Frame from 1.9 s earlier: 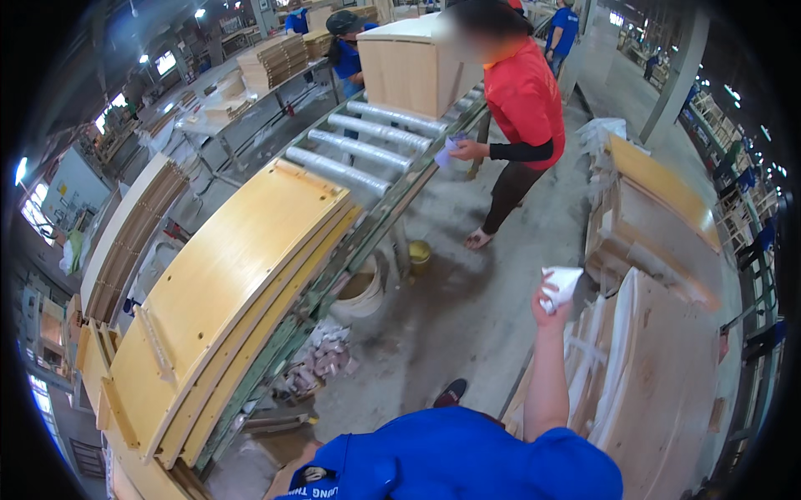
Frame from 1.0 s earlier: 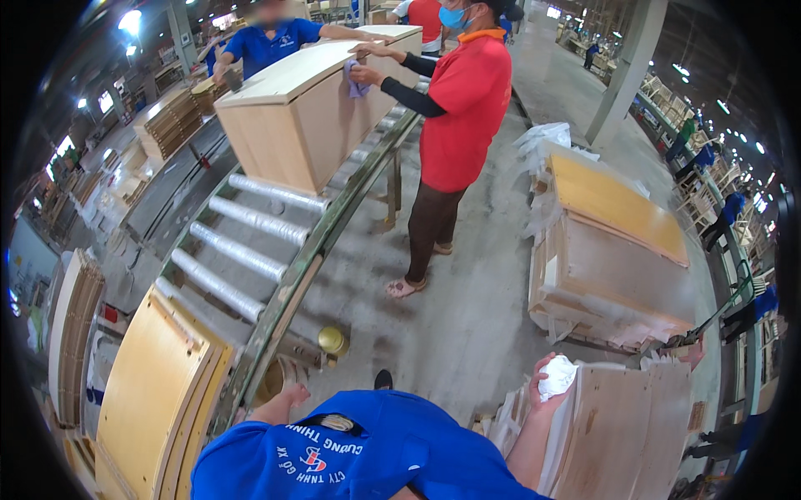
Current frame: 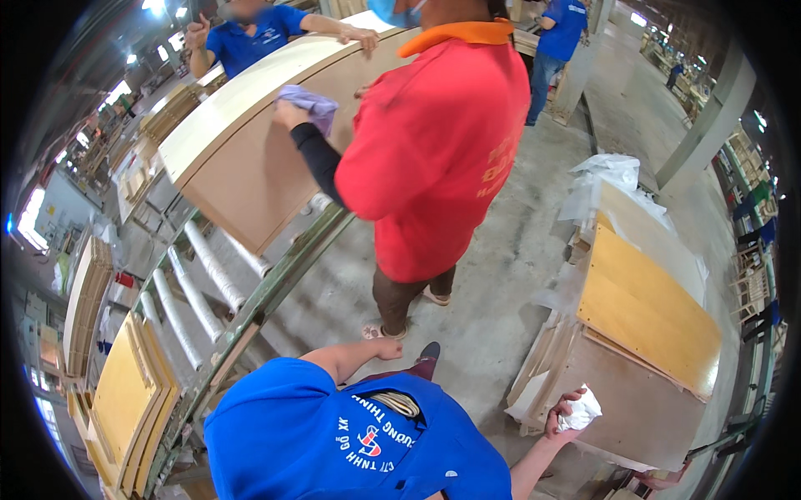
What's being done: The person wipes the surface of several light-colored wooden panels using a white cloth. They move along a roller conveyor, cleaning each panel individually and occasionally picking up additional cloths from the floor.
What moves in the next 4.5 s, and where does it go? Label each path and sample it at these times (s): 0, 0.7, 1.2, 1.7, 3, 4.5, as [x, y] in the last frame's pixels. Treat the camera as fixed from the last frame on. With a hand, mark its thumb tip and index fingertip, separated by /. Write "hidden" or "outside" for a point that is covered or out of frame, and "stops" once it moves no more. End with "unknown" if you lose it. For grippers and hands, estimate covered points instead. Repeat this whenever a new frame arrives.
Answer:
white glue piping bag: [579, 410] [625, 371] [629, 360] [621, 359] [568, 464] [643, 233]
yellow varnished wooden panel: [651, 310] [651, 310] [651, 310] [644, 311] [617, 343] [622, 286]
left hand: [407, 358]/[402, 353] [508, 283]/[502, 282] [594, 219]/[590, 212] [602, 244]/[589, 243] [592, 306]/[588, 309] [567, 207]/[560, 206]
right hand: [595, 406]/[589, 383] [640, 379]/[636, 355] [643, 370]/[641, 348] [634, 369]/[632, 348] [577, 476]/[584, 459] [652, 234]/[648, 236]

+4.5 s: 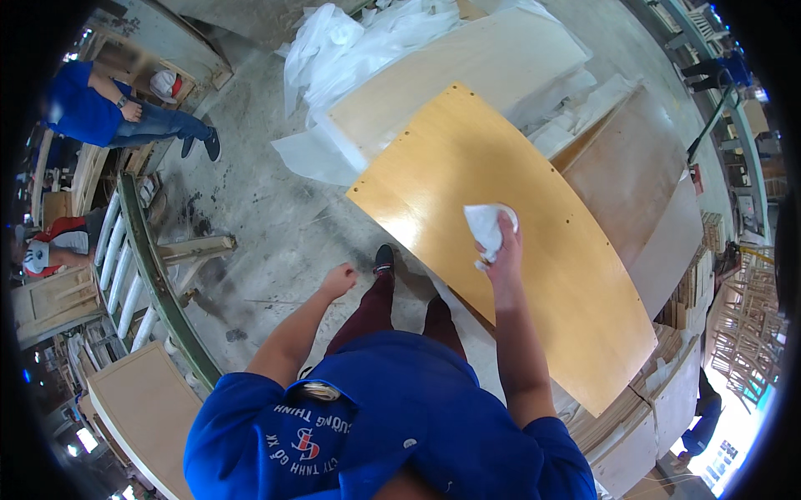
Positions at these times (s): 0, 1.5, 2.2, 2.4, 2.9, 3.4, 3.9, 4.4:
white glue piping bag: [488, 230] [413, 165] [435, 141] [445, 129] [476, 99] [477, 97] [493, 109] [506, 123]
left hand: [361, 272]/[355, 276] [312, 281]/[311, 289] [312, 272]/[311, 279] [313, 270]/[311, 278] [311, 266]/[310, 273] [313, 262]/[311, 270] [317, 257]/[316, 264] [317, 256]/[315, 264]
right hand: [504, 217]/[496, 210] [407, 156]/[420, 152] [430, 131]/[443, 128] [440, 119]/[453, 117] [473, 87]/[487, 90] [475, 85]/[489, 90] [492, 97]/[503, 102] [507, 112]/[516, 118]

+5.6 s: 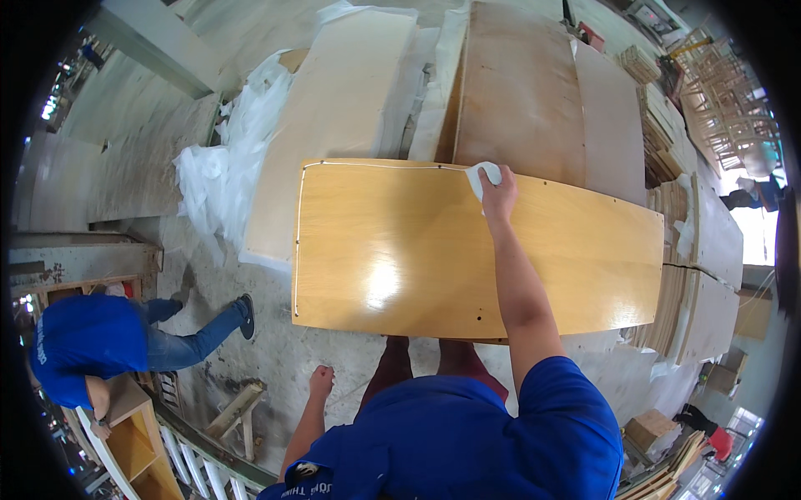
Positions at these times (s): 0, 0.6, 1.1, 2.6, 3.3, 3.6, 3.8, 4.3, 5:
white glue piping bag: [483, 179] [558, 195] [569, 195] [628, 218] [646, 222] [661, 228] [664, 229] [668, 229] [669, 238]
left hand: [332, 360]/[332, 367] [389, 353]/[384, 355] [488, 275]/[485, 265] [527, 265]/[537, 243] [514, 266]/[528, 244] [511, 265]/[526, 243] unknown
right hand: [480, 168]/[492, 169] [559, 186]/[564, 190] [570, 187]/[575, 189] [632, 210]/[633, 214] [649, 215]/[649, 218] [665, 221]/[665, 226] [667, 222]/[668, 227] [672, 223]/[673, 228] [672, 232]/[673, 236]

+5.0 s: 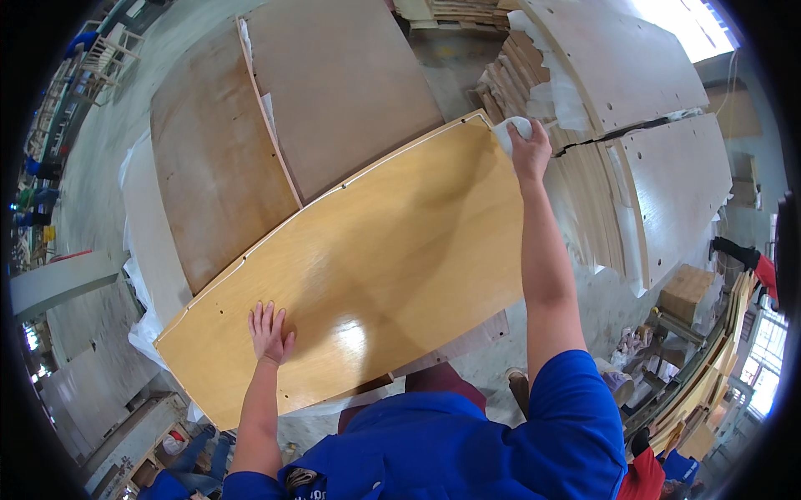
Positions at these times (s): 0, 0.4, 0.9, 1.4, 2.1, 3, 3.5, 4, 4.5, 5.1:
white glue piping bag: [512, 134] [536, 172] [544, 195] [562, 235] [581, 268] [301, 384] [298, 393] [287, 379] [249, 331] [233, 304]
left hand: [291, 332]/[284, 308] [290, 332]/[283, 308] [288, 330]/[282, 306] [288, 328]/[280, 305] [289, 325]/[281, 303] [247, 371]/[233, 360] [249, 373]/[235, 360] unknown
right hand: [509, 122]/[520, 124] [535, 162]/[545, 162] [541, 188]/[551, 187] [561, 227]/[568, 227] [578, 265]/[583, 261] [294, 379]/[295, 366] [293, 392]/[291, 381] [281, 378]/[281, 367] [241, 328]/[242, 317] [224, 303]/[226, 290]

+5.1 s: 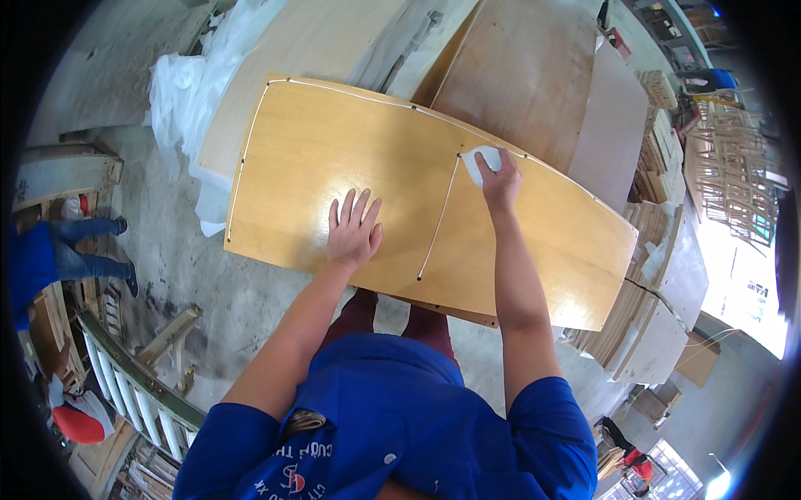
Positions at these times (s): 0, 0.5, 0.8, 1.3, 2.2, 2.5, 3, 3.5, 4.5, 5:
white glue piping bag: [481, 164] [491, 164] [486, 286] [544, 393] [579, 434] [577, 441] [585, 450] [604, 450] [578, 449] [575, 433]
left hand: [379, 225]/[379, 200] [367, 219]/[367, 192] [369, 213]/[371, 187] [464, 233]/[471, 212] [583, 430]/[579, 430] [583, 442]/[575, 443] [590, 449]/[581, 454] [607, 450]/[599, 456] [580, 447]/[572, 452] [579, 433]/[571, 435]
right hand: [477, 153]/[489, 149] [494, 153]/[493, 155] [515, 279]/[498, 264] [556, 389]/[562, 381] [578, 446]/[588, 437] [575, 452]/[577, 442] [581, 458]/[580, 453] [543, 449]/[536, 447] [528, 441]/[523, 441] [507, 434]/[504, 434]

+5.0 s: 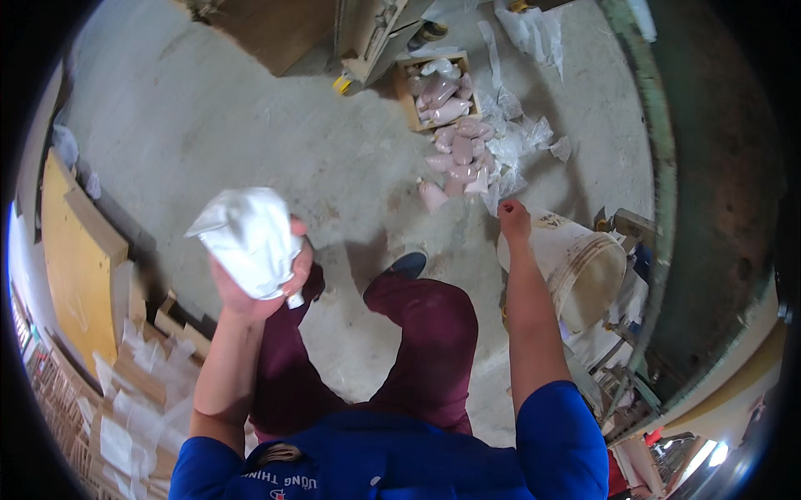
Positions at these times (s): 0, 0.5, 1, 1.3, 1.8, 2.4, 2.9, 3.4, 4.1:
white glue piping bag: [249, 241] [188, 168] [236, 148] [225, 143] [193, 169] [210, 158] [184, 177] [145, 263] [199, 149]
small whitish putty bag: hidden hidden [509, 172] [449, 168] [380, 173] stops
pale pink putty bag: [477, 184] [477, 184] [477, 184] [477, 184] [477, 184] [449, 173] [456, 186] stops
bunch of crumpled clear plastic bags: [507, 147] [507, 147] [507, 147] [507, 147] [507, 147] [507, 147] [507, 147] [511, 128] [638, 318]
left hand: [213, 227]/[274, 200] [170, 164]/[197, 131] [213, 139]/[249, 110] [207, 132]/[239, 107] [175, 158]/[205, 128] [194, 143]/[224, 119] [169, 168]/[189, 144] [133, 254]/[135, 247] [185, 142]/[206, 116]
right hand: [500, 206]/[504, 203] [499, 171]/[506, 170] [517, 171]/[517, 174] [453, 169]/[450, 165] [493, 165]/[500, 164] [447, 172]/[458, 170] [515, 153]/[531, 157] [489, 116]/[505, 111] [620, 301]/[636, 312]

